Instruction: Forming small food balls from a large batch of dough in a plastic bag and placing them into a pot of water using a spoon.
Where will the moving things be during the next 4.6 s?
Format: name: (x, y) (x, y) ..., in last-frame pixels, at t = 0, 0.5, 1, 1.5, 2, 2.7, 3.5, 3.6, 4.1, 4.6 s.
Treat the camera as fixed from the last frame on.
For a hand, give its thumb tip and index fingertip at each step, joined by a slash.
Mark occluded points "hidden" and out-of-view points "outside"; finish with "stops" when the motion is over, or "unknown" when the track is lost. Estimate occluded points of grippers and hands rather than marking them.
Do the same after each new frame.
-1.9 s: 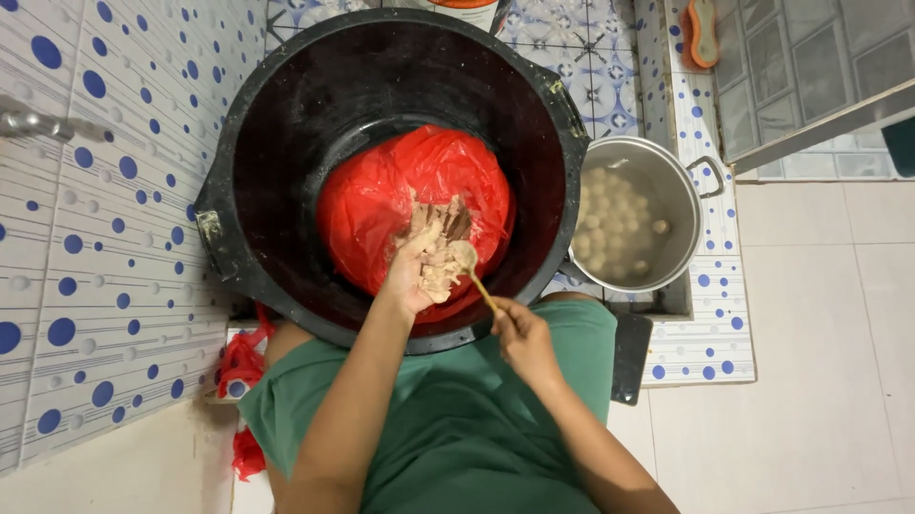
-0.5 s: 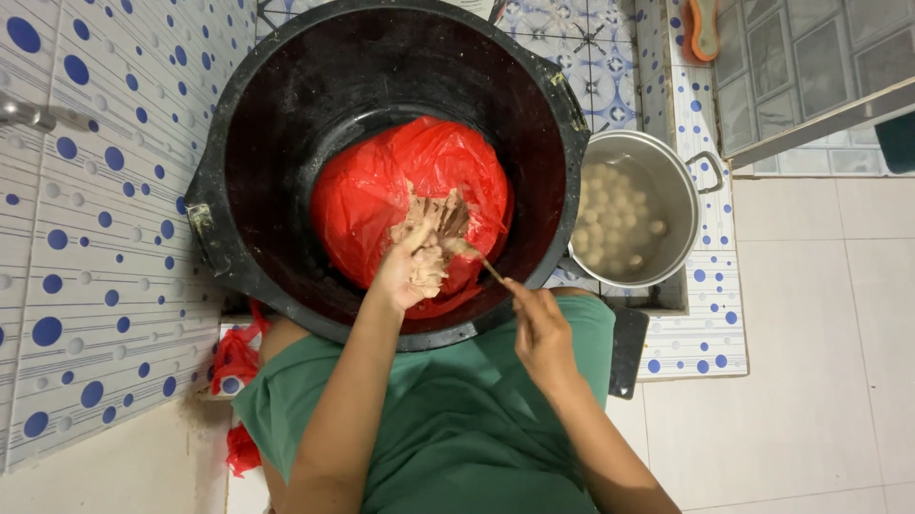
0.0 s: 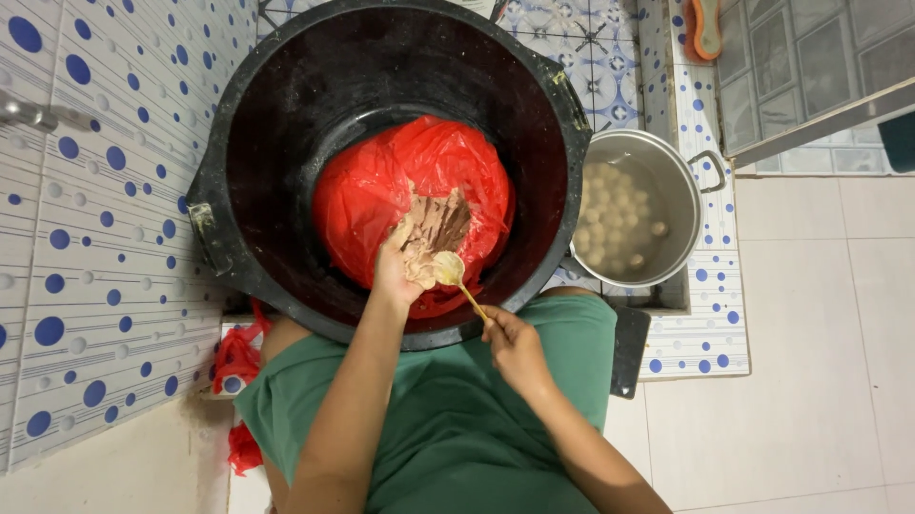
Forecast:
gold metal spoon: (465, 290) (457, 280) (475, 281) (472, 293) (486, 260) (483, 198) stops
beige dough ball: hidden hidden hidden hidden hidden (436, 252) (454, 259) stops
left hand: (420, 214)/(427, 234) (427, 223)/(432, 244) (423, 212)/(430, 239) (433, 229)/(448, 234) (421, 228)/(436, 237) (472, 253)/(451, 258) (481, 268)/(466, 269) (472, 266)/(462, 275) (485, 266)/(477, 253) (476, 262)/(472, 256)
right hand: (489, 322)/(477, 312) (495, 318)/(480, 298) (515, 311)/(496, 293) (525, 319)/(502, 304) (527, 302)/(506, 280) (512, 233)/(500, 217) stops

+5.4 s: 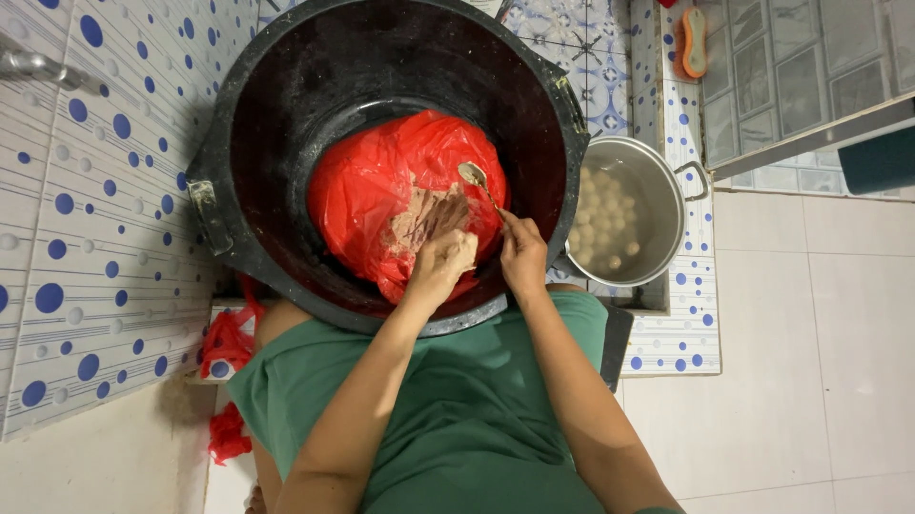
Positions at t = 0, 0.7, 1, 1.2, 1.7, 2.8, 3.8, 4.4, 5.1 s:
gold metal spoon: (486, 193) (505, 217) (506, 239) (498, 245) (478, 248) (615, 246) (499, 180) stops
left hand: (479, 248)/(469, 262) (483, 252)/(458, 260) (479, 252)/(474, 233) (469, 256)/(460, 247) (479, 250)/(469, 244) (440, 250)/(435, 253) (452, 232)/(451, 219) (459, 224)/(453, 233) (480, 224)/(475, 223)
right hand: (510, 227)/(500, 209) (524, 251)/(517, 237) (538, 276)/(528, 261) (537, 284)/(524, 269) (519, 289)/(505, 272) (628, 266)/(624, 257) (522, 216)/(514, 201) stops

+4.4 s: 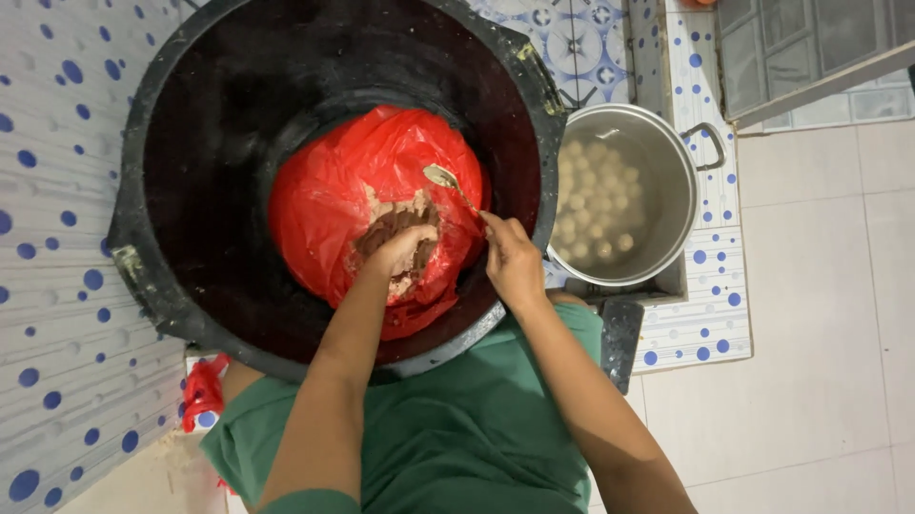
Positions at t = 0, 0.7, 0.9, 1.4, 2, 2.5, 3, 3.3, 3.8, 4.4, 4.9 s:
gold metal spoon: (459, 191) (460, 191) (462, 190) (466, 192) (462, 194) (465, 199) (465, 199) (463, 200) (466, 199) (460, 201) (440, 250)
beige dough ball: hidden hidden hidden hidden (336, 257) (346, 265) (356, 273) (356, 280) (371, 270) (384, 266) (366, 267)
left hand: (438, 231)/(436, 237) (454, 237)/(448, 238) (435, 240)/(434, 243) (411, 244)/(405, 225) (377, 255)/(354, 240) (374, 236)/(385, 237) (399, 271)/(385, 280) (388, 274)/(387, 285) (409, 270)/(394, 278) (421, 277)/(405, 270) (407, 269)/(399, 255)
right hand: (493, 231)/(481, 216) (492, 229)/(481, 214) (494, 227)/(483, 214) (497, 230)/(486, 213) (494, 230)/(484, 214) (494, 230)/(485, 217) (495, 231)/(486, 217) (493, 231)/(485, 218) (497, 231)/(487, 217) (492, 231)/(483, 219) (484, 286)/(468, 272)

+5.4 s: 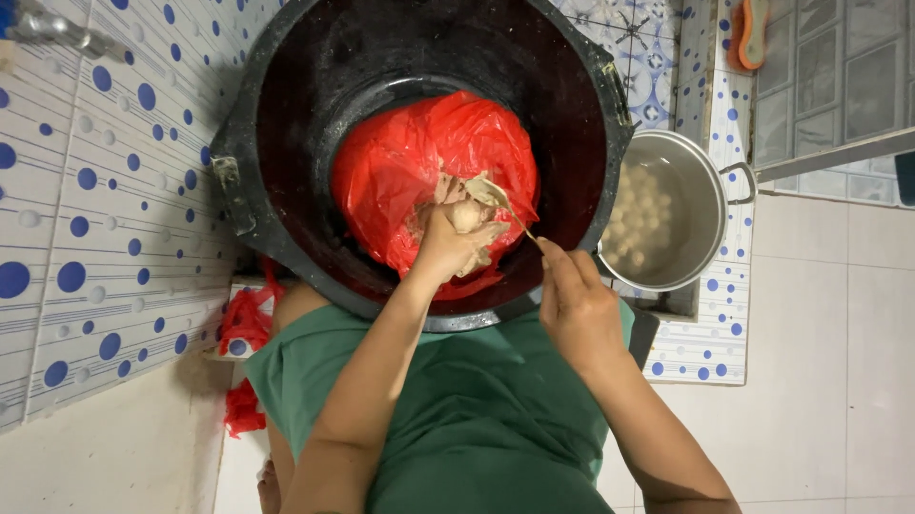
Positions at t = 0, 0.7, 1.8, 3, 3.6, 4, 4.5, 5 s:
gold metal spoon: (512, 214) (548, 240) (668, 207) (523, 182) stops
beige dough ball: (466, 216) (523, 212) hidden hidden hidden hidden hidden hidden
beige dough ball: hidden hidden hidden (449, 207) (459, 219) (463, 221) (464, 227) (472, 224)
left hand: (508, 224)/(491, 224) (498, 202)/(496, 197) (458, 237)/(453, 226) (468, 205)/(451, 217) (493, 227)/(484, 222) (489, 230)/(490, 226) (498, 236)/(485, 242) (511, 242)/(499, 222)
right hand: (554, 261)/(539, 245) (575, 267)/(565, 258) (677, 246)/(666, 249) (545, 216)/(538, 202) stops

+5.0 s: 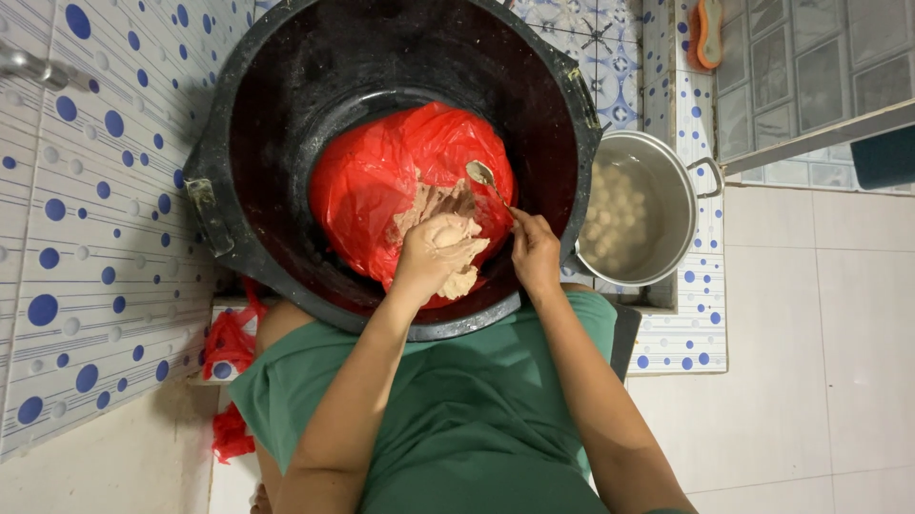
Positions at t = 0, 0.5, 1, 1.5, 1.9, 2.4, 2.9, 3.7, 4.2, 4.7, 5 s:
gold metal spoon: (495, 190) (494, 191) (500, 192) (516, 214) (488, 233) (474, 237) (523, 253) (599, 222) (491, 292) (659, 296) (667, 332)
beige dough ball: (448, 233) (445, 231) (438, 230) (440, 234) (447, 237) (441, 229) (499, 229) hidden hidden hidden hidden
left hand: (487, 247)/(474, 229) (460, 239)/(461, 241) (475, 240)/(463, 230) (462, 236)/(457, 236) (483, 255)/(472, 241) (464, 236)/(448, 235) (453, 245)/(448, 245) (451, 229)/(441, 234) (495, 265)/(495, 243) (430, 226)/(424, 231) (447, 242)/(434, 236)
right hand: (519, 222)/(512, 209) (518, 223)/(512, 209) (526, 223)/(518, 210) (548, 253)/(540, 237) (531, 274)/(516, 258) (506, 269)/(494, 259) (555, 280)/(546, 292) (613, 264)/(606, 263) (517, 320)/(507, 309) (651, 329)/(637, 323) (629, 348)/(646, 356)

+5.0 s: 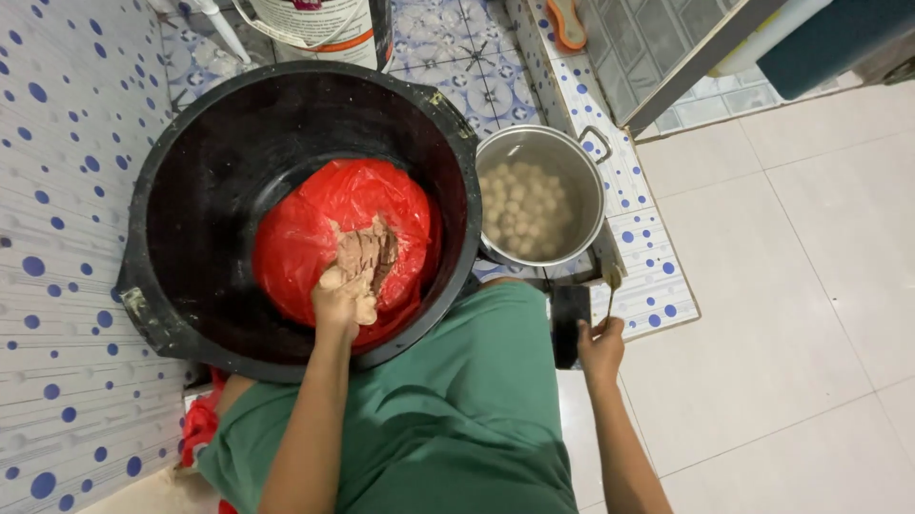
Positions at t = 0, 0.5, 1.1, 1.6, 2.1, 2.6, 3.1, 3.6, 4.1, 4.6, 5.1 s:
gold metal spoon: (612, 296) (603, 297) (591, 300) (649, 282) (621, 245) (422, 212) (417, 206) (413, 205) stops
black smartphone: (570, 326) (570, 322) (573, 313) (627, 297) (637, 309) stops
beige dough ball: (332, 278) (339, 271) (340, 272) (336, 273) (339, 275) (341, 278) (325, 268) (335, 267) (323, 271) (315, 268) (297, 277)
left hand: (364, 275)/(349, 274) (373, 268)/(353, 258) (369, 278)/(358, 272) (364, 271)/(352, 267) (356, 277)/(351, 275) (368, 271)/(358, 274) (360, 265)/(349, 255) (340, 256)/(347, 269) (350, 266)/(344, 282) (340, 263)/(334, 254) (319, 263)/(317, 280)
right hand: (582, 322)/(600, 325) (570, 322)/(597, 326) (550, 326)/(589, 325) (606, 305)/(643, 309) (581, 274)/(606, 281) (410, 250)/(428, 251) (411, 234)/(422, 240) (407, 234)/(417, 241) stops

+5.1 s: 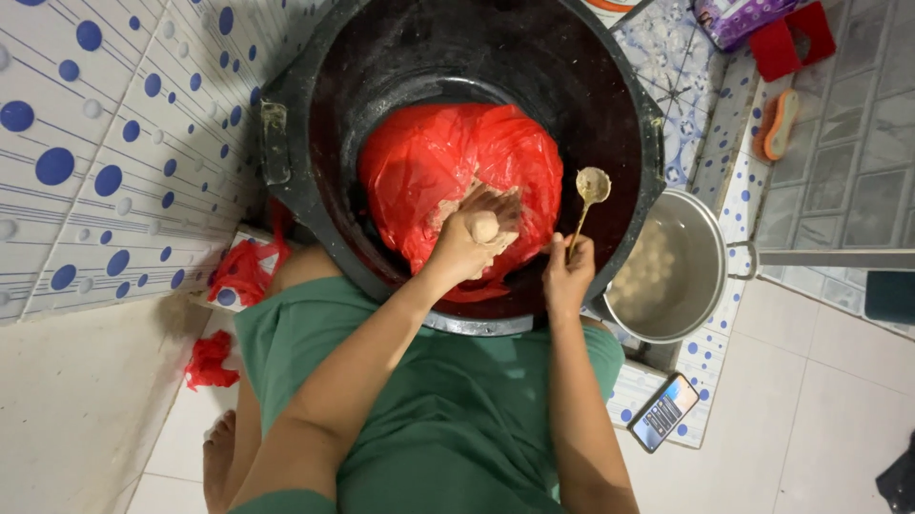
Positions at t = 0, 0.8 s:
gold metal spoon: (585, 211) (542, 237)
left hand: (515, 228)/(503, 242) (521, 247)/(507, 236)
right hand: (562, 235)/(565, 243) (569, 280)/(562, 262)

